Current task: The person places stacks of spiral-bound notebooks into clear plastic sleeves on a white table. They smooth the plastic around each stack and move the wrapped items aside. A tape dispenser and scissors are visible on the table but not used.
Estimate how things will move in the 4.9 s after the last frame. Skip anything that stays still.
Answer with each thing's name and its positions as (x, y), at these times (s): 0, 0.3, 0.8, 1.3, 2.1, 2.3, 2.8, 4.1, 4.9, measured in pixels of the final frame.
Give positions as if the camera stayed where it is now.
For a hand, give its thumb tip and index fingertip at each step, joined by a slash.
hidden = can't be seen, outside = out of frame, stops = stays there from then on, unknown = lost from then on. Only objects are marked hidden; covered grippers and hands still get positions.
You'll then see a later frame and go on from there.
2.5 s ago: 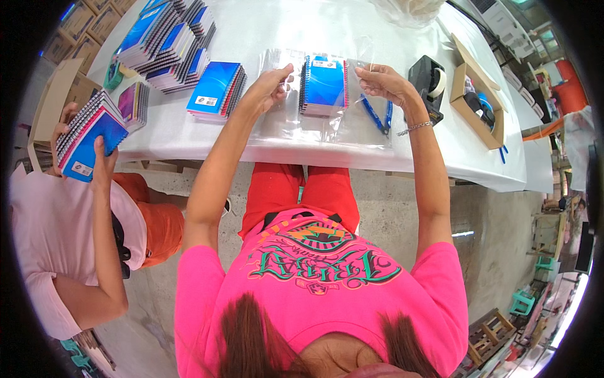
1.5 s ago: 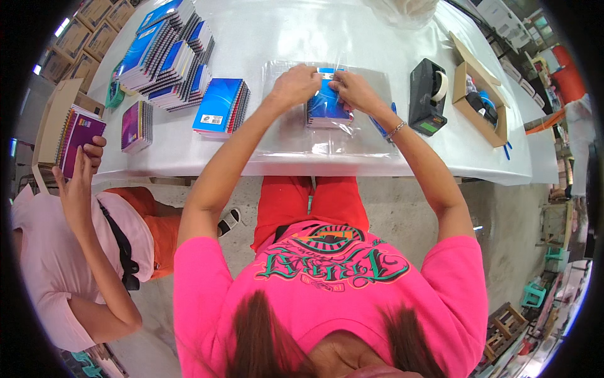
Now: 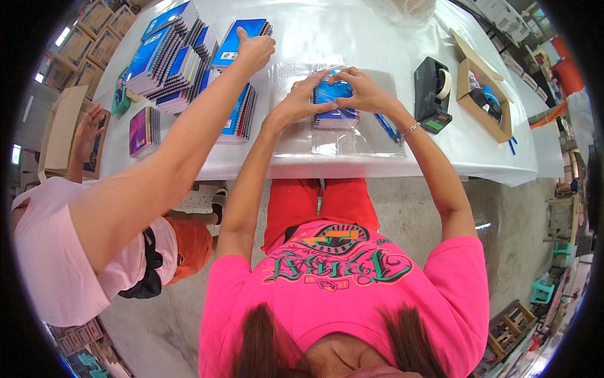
left hand: (334, 108)/(328, 76) (327, 97)/(323, 79) (326, 101)/(321, 85) (325, 101)/(319, 85) (330, 104)/(322, 83) (329, 104)/(321, 84) (321, 95)/(306, 86) (331, 103)/(324, 86) (325, 88)/(324, 75)
right hand: (338, 103)/(331, 83) (326, 109)/(325, 79) (452, 108)/(447, 109) (455, 106)/(453, 112) (329, 89)/(335, 90) (322, 92)/(335, 93) (326, 88)/(348, 83) (341, 105)/(344, 84) (343, 83)/(344, 59)

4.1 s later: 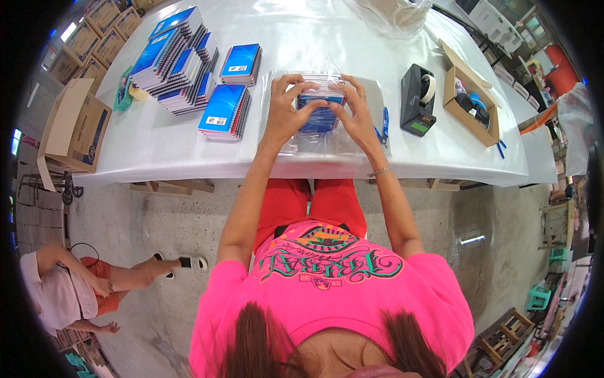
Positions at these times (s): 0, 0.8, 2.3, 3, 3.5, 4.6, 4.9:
left hand: (320, 104)/(314, 88) (315, 89)/(314, 78) (315, 107)/(329, 96) (320, 103)/(322, 100) (319, 107)/(321, 107) (321, 112)/(327, 91) (342, 110)/(351, 68)
right hand: (330, 106)/(333, 87) (332, 86)/(334, 64) (438, 111)/(442, 114) (445, 122)/(442, 125) (387, 119)/(383, 122) (328, 113)/(337, 131) (292, 143)/(290, 149)

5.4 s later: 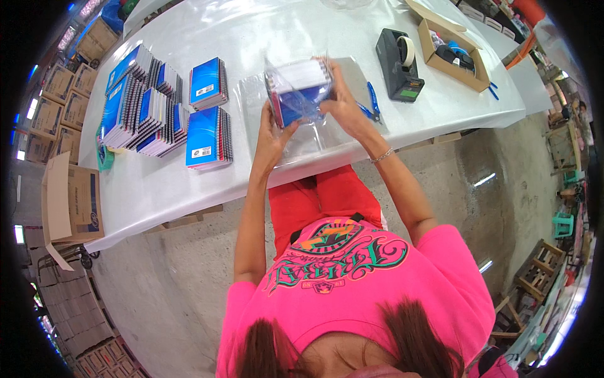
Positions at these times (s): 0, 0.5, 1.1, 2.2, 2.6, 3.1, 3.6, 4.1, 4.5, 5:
stack of spiral notebooks with blue and purple covers: (300, 92) (302, 114) (302, 110) (302, 113) (302, 111) (302, 108) (301, 108) (299, 107) (302, 105) (305, 102)
clear plastic wrapping sheet: (300, 92) (301, 108) (300, 104) (300, 106) (300, 104) (300, 102) (299, 103) (299, 103) (301, 103) (306, 99)
left hand: (301, 126)/(273, 94) (271, 95)/(272, 79) (287, 101)/(287, 82) (296, 109)/(293, 97) (296, 103)/(291, 98) (292, 90)/(283, 80) (288, 91)/(288, 83) (299, 116)/(299, 94) (300, 110)/(302, 98) (304, 107)/(307, 98)
right hand: (319, 109)/(321, 57) (320, 82)/(323, 73) (325, 92)/(319, 77) (309, 107)/(305, 91) (309, 97)/(308, 92) (306, 86)/(297, 75) (309, 90)/(297, 83) (311, 103)/(303, 88) (391, 72)/(399, 60) (426, 70)/(426, 75)

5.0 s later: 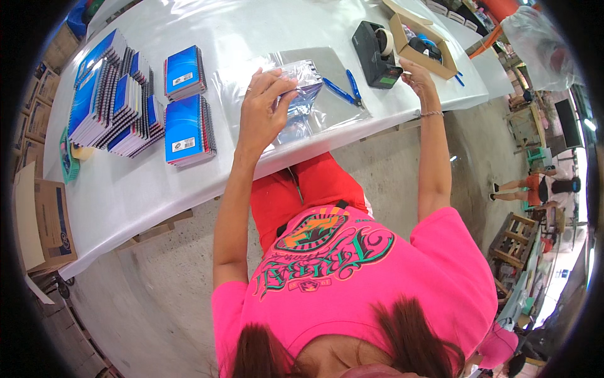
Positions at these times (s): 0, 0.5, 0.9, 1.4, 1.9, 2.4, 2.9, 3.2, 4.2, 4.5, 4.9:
stack of spiral notebooks with blue and purple covers: (297, 87) (299, 87) (296, 89) (295, 88) (294, 88) (192, 166) (90, 199) stops
clear plastic wrapping sheet: (298, 84) (300, 84) (296, 86) (295, 85) (294, 86) (192, 166) (90, 199) stops
stack of blue spiral notebooks: (189, 129) (189, 129) (189, 129) (189, 129) (189, 129) (189, 129) (189, 129) (191, 131) (278, 93) (287, 82) (283, 85)
left hand: (292, 93)/(296, 84) (298, 94)/(300, 86) (295, 94)/(297, 85) (294, 96)/(304, 78) (303, 94)/(299, 62) (202, 192)/(174, 133) (131, 180)/(112, 168) (169, 132)/(180, 140) (263, 92)/(263, 92) (276, 77)/(275, 83) (271, 85)/(257, 91)
right hand: (399, 59)/(398, 64) (398, 92)/(397, 97) (311, 75)/(315, 89) (304, 89)/(313, 99) (301, 112)/(317, 116) (286, 105)/(298, 108) (201, 130)/(212, 110) (193, 129)/(200, 117) (286, 92)/(282, 77) (294, 78)/(288, 71) (293, 81)/(289, 76)

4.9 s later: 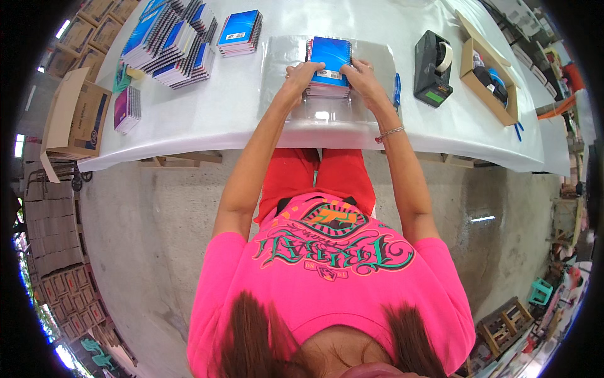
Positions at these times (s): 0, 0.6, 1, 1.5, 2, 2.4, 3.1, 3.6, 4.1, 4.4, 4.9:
blue-handled cutters: (396, 92) (396, 92) (387, 93) (413, 89) (422, 89) (407, 96) (409, 87) (391, 98) stops
left hand: (321, 64)/(311, 67) (322, 64)/(308, 56) (375, 102)/(374, 98) (391, 105)/(386, 103) (381, 102)/(386, 94) (371, 99)/(373, 77) (389, 105)/(372, 99) (389, 90)/(372, 84) (357, 114)/(366, 119) (331, 94)/(348, 102) (282, 92)/(267, 96)
right hand: (343, 67)/(343, 62) (342, 67)/(347, 60) (392, 88)/(396, 79) (416, 95)/(418, 88) (422, 96)/(422, 91) (410, 103)/(410, 97) (409, 96)/(410, 90) (394, 81)/(401, 77) (388, 92)/(400, 69) (400, 90)/(399, 65) (389, 85)/(386, 75)

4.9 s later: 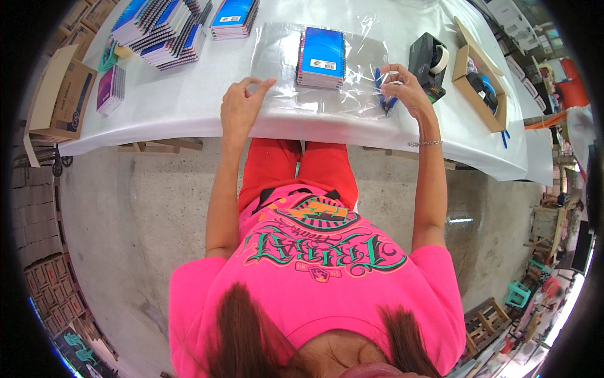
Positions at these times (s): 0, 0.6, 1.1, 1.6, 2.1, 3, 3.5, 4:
left hand: (273, 81)/(256, 83) (277, 87)/(266, 78) (281, 81)/(273, 78) (286, 69)/(253, 53) (302, 44)/(291, 48) (323, 40)/(317, 43) (314, 45)/(313, 46) (319, 75)/(326, 42)
right hand: (383, 82)/(380, 72) (381, 84)/(377, 67) (381, 85)/(379, 69) (374, 62)/(385, 53) (367, 52)/(368, 57) (333, 49)/(337, 53) stops

